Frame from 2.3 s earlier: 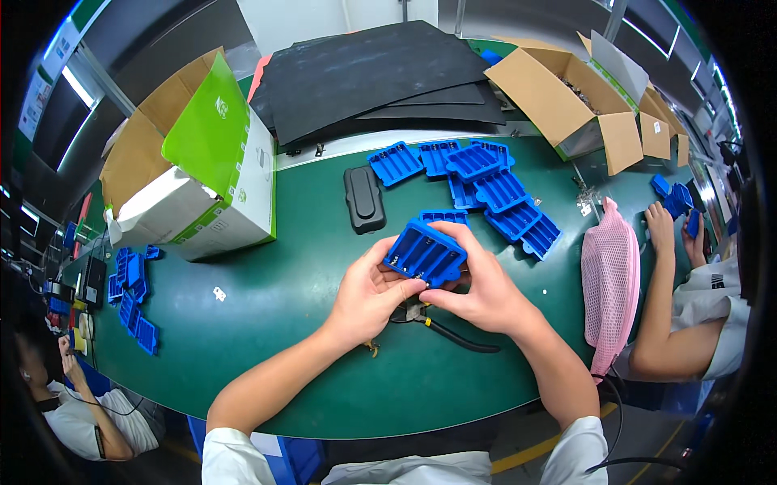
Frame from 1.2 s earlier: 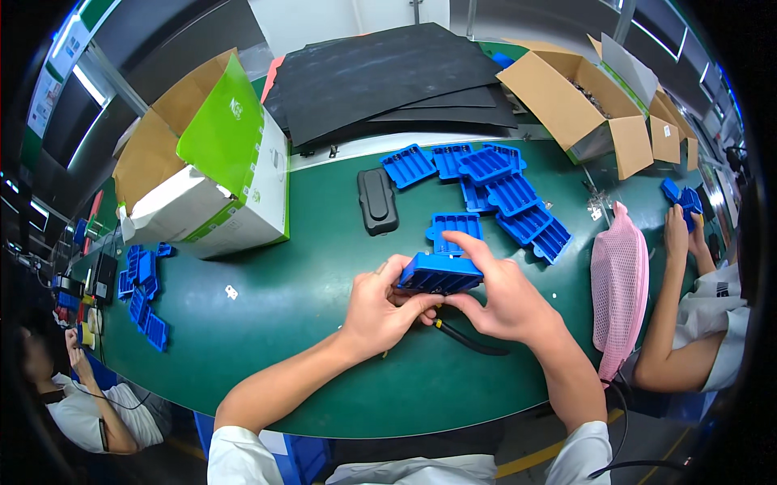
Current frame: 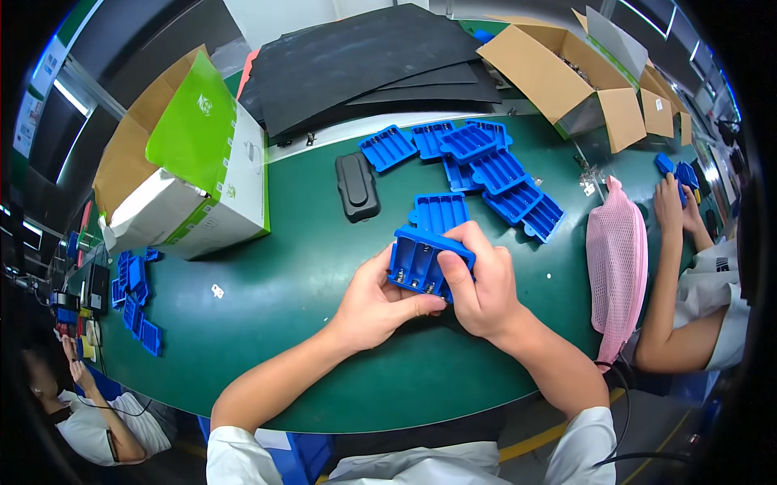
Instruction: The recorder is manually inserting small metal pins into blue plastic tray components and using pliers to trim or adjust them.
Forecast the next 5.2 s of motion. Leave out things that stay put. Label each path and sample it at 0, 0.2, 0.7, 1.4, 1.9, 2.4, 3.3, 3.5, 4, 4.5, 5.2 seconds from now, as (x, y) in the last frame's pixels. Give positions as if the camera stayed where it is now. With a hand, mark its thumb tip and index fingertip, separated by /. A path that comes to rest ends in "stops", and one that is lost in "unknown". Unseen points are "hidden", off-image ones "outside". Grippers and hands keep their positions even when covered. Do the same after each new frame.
blue plastic tray with metal pins: (427, 263) (427, 262) (423, 250) (377, 261) (385, 269) (412, 277) (364, 261) (332, 276) (339, 268) (333, 270) (323, 275)
black and yellow pliers: (432, 312) (432, 312) (432, 312) (432, 312) (432, 312) (432, 312) (432, 312) (432, 312) (422, 237) (404, 272) (403, 281)
left hand: (439, 304)/(434, 254) (445, 301)/(431, 249) (440, 283)/(427, 247) (354, 238)/(364, 217) (359, 237)/(371, 227) (394, 255)/(409, 246) (383, 287)/(370, 211) (310, 256)/(350, 223) (323, 262)/(340, 230) (326, 266)/(327, 222) (325, 293)/(311, 227)
right hand: (434, 256)/(444, 249) (435, 252)/(445, 249) (443, 234)/(441, 240) (396, 239)/(398, 242) (406, 240)/(404, 246) (430, 251)/(418, 259) (420, 312)/(435, 229) (445, 332)/(458, 263) (438, 268)/(445, 242) (436, 295)/(430, 257) (434, 307)/(433, 278)

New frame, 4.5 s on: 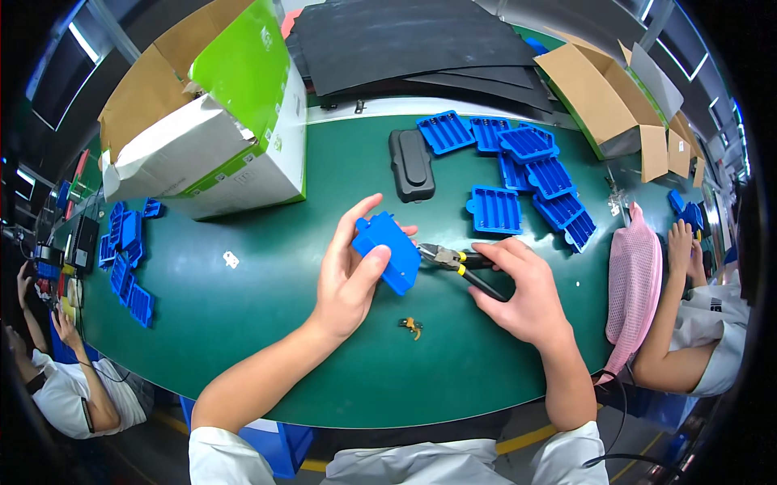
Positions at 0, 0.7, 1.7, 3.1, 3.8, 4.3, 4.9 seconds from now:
blue plastic tray with metal pins: (387, 251) (377, 255) (389, 261) (397, 264) (404, 271) stops
left hand: (388, 246)/(381, 198) (388, 276)/(362, 200) (402, 281)/(395, 206) (418, 297)/(406, 216) (425, 316)/(414, 215) (425, 317)/(418, 220) (424, 314)/(419, 229)
right hand: (479, 290)/(481, 251) (473, 302)/(478, 273) (482, 301)/(479, 271) (481, 312)/(477, 284) (477, 302)/(475, 270) (473, 301)/(475, 271) (482, 308)/(477, 282)

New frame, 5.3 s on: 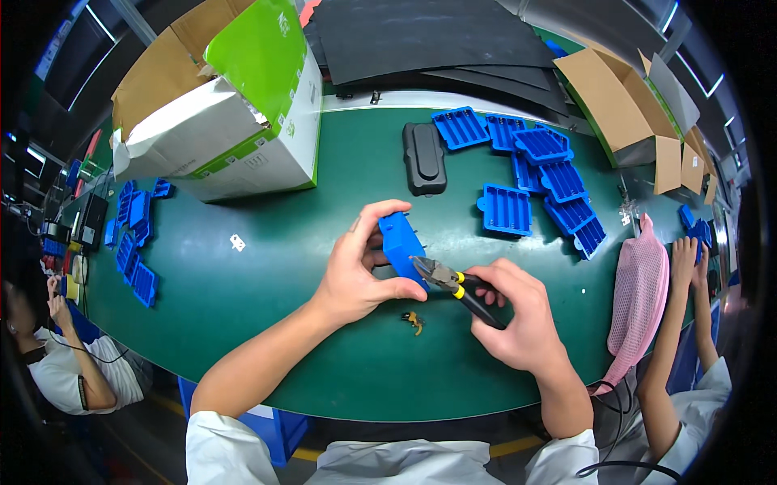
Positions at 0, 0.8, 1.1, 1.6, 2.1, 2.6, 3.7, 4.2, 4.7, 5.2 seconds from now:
blue plastic tray with metal pins: (403, 250) (402, 259) (400, 252) (390, 240) (386, 241) (402, 239) (435, 425) (442, 421) (436, 420) (437, 425)
black and yellow pliers: (459, 285) (458, 289) (463, 281) (459, 287) (455, 291) (527, 292) (526, 300) stops
left hand: (429, 298)/(406, 207) (423, 285)/(413, 218) (423, 288)/(407, 209) (417, 282)/(392, 195) (409, 262)/(395, 198) (416, 273)/(404, 196) (419, 428)/(419, 414) (429, 442)/(421, 398) (419, 433)/(421, 404) (413, 437)/(427, 409)
right hand: (481, 316)/(474, 278) (481, 319)/(473, 292) (482, 313)/(474, 281) (484, 315)/(474, 281) (481, 320)/(470, 292) (523, 321)/(542, 288) (439, 437)/(442, 412) (455, 433)/(445, 405) (441, 430)/(439, 407) (433, 430)/(436, 416)

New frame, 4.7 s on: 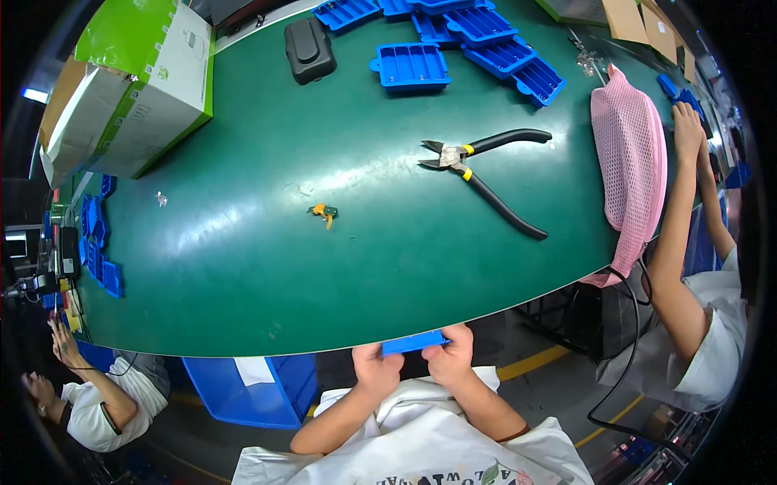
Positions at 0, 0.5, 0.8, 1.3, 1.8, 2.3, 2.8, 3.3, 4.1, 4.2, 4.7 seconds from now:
blue plastic tray with metal pins: (413, 343) (415, 349) (417, 352) (418, 357) (423, 369) (417, 369) (417, 367) (407, 368) (406, 351) (406, 350) (406, 364)
left hand: (392, 363)/(394, 327) (387, 368)/(404, 333) (393, 358)/(400, 326) (387, 362)/(404, 332) (396, 374)/(402, 352) (379, 376)/(399, 353) (412, 367)/(412, 346) (412, 377)/(395, 350) (402, 372)/(382, 326) (401, 366)/(389, 331) (402, 387)/(396, 336)
right hand: (417, 355)/(414, 327) (409, 356)/(410, 338) (416, 351)/(417, 329) (419, 353)/(417, 343) (424, 369)/(425, 357) (419, 367)/(416, 354) (425, 359)/(423, 354) (417, 375)/(419, 355) (407, 360)/(408, 325) (406, 359)/(408, 326) (409, 371)/(402, 352)

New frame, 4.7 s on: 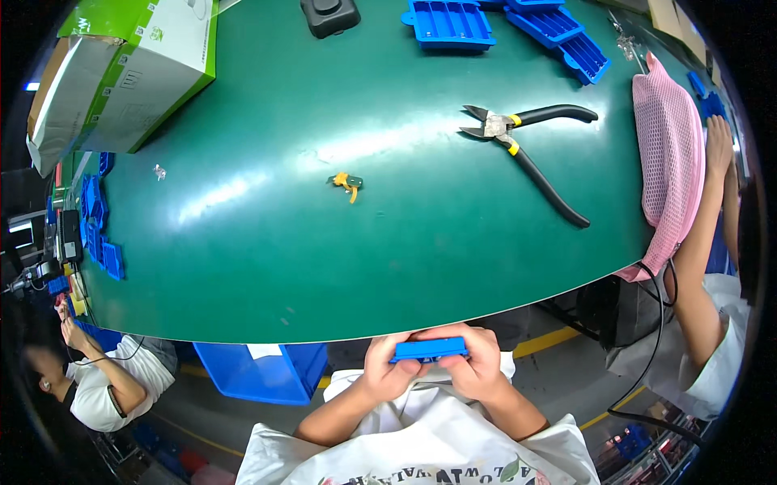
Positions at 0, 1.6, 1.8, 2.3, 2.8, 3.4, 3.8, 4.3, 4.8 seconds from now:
blue plastic tray with metal pins: (429, 350) (443, 365) (453, 346) (123, 284) (114, 195) stops
black and yellow pliers: (515, 135) (515, 135) (515, 135) (515, 135) (515, 135) (569, 104) (442, 61) (446, 78) (446, 88)
blue plastic tray with metal pins: (450, 24) (450, 24) (450, 24) (450, 24) (450, 24) (357, 62) (350, 69) stops
left hand: (423, 374)/(418, 318) (425, 355)/(434, 346) (432, 332)/(442, 329) (126, 283)/(118, 279) (240, 161)/(231, 119) (386, 77)/(363, 13) (369, 82)/(334, 30) (380, 83)/(340, 16) (373, 84)/(343, 20)
right hand: (431, 358)/(424, 337) (455, 350)/(448, 344) (466, 326)/(455, 318) (426, 350)/(415, 343) (509, 187)/(548, 112) (535, 131)/(545, 101) (447, 92)/(425, 43) (472, 107)/(422, 50) (472, 112)/(435, 72)

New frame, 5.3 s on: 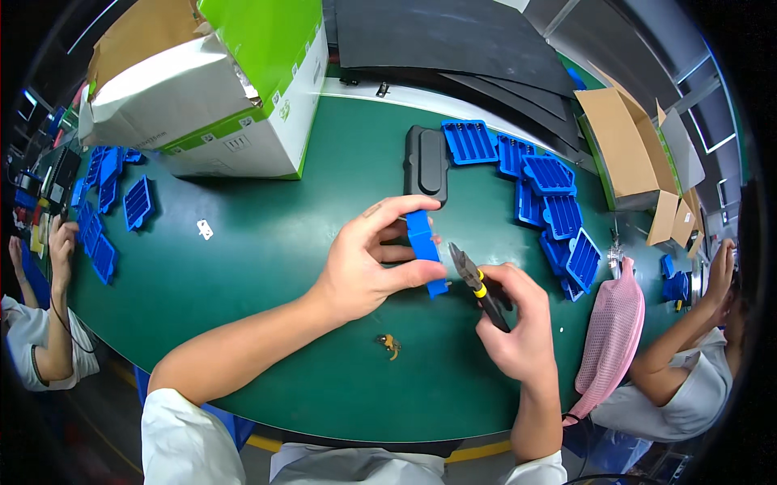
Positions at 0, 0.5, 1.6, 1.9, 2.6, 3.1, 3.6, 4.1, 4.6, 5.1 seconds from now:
black and yellow pliers: (481, 285) (485, 287) (483, 285) (484, 284) (474, 293) (474, 291) (464, 248) (467, 236) stops
blue plastic tray with metal pins: (426, 252) (425, 244) (421, 247) (413, 231) (410, 230) (408, 232) (419, 248) (383, 467) (394, 431) (394, 442)
left hand: (444, 280)/(435, 204) (440, 282)/(429, 198) (435, 265)/(423, 198) (423, 249)/(405, 188) (431, 251)/(417, 184) (427, 253)/(416, 190) (433, 270)/(419, 229) (382, 472)/(378, 457) (383, 439)/(380, 418) (384, 452)/(381, 416)
right hand: (488, 318)/(480, 279) (501, 317)/(490, 274) (496, 318)/(485, 278) (502, 316)/(491, 274) (491, 323)/(476, 284) (490, 322)/(479, 286) (458, 275)/(483, 247) (395, 478)/(402, 452) (392, 447)/(405, 422) (404, 458)/(396, 422)

